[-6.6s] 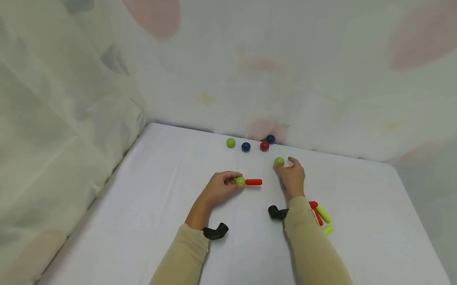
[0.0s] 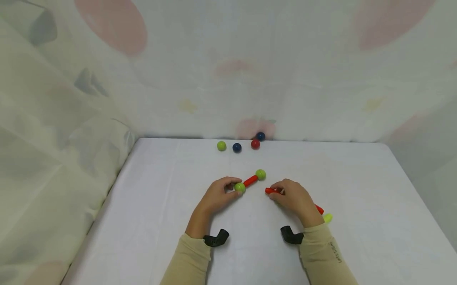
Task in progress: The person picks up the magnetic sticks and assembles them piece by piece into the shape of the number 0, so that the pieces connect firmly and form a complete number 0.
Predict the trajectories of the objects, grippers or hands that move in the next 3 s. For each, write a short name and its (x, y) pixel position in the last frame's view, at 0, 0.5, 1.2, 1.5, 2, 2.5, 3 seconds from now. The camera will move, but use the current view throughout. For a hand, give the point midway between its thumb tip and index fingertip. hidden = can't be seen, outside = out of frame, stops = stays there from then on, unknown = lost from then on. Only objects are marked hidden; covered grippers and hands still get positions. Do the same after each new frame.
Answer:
red magnetic stick: (272, 190) (252, 196) (250, 195) stops
right hand: (266, 195) (246, 199) (244, 198) (244, 200) (244, 202) (243, 202) (256, 196)

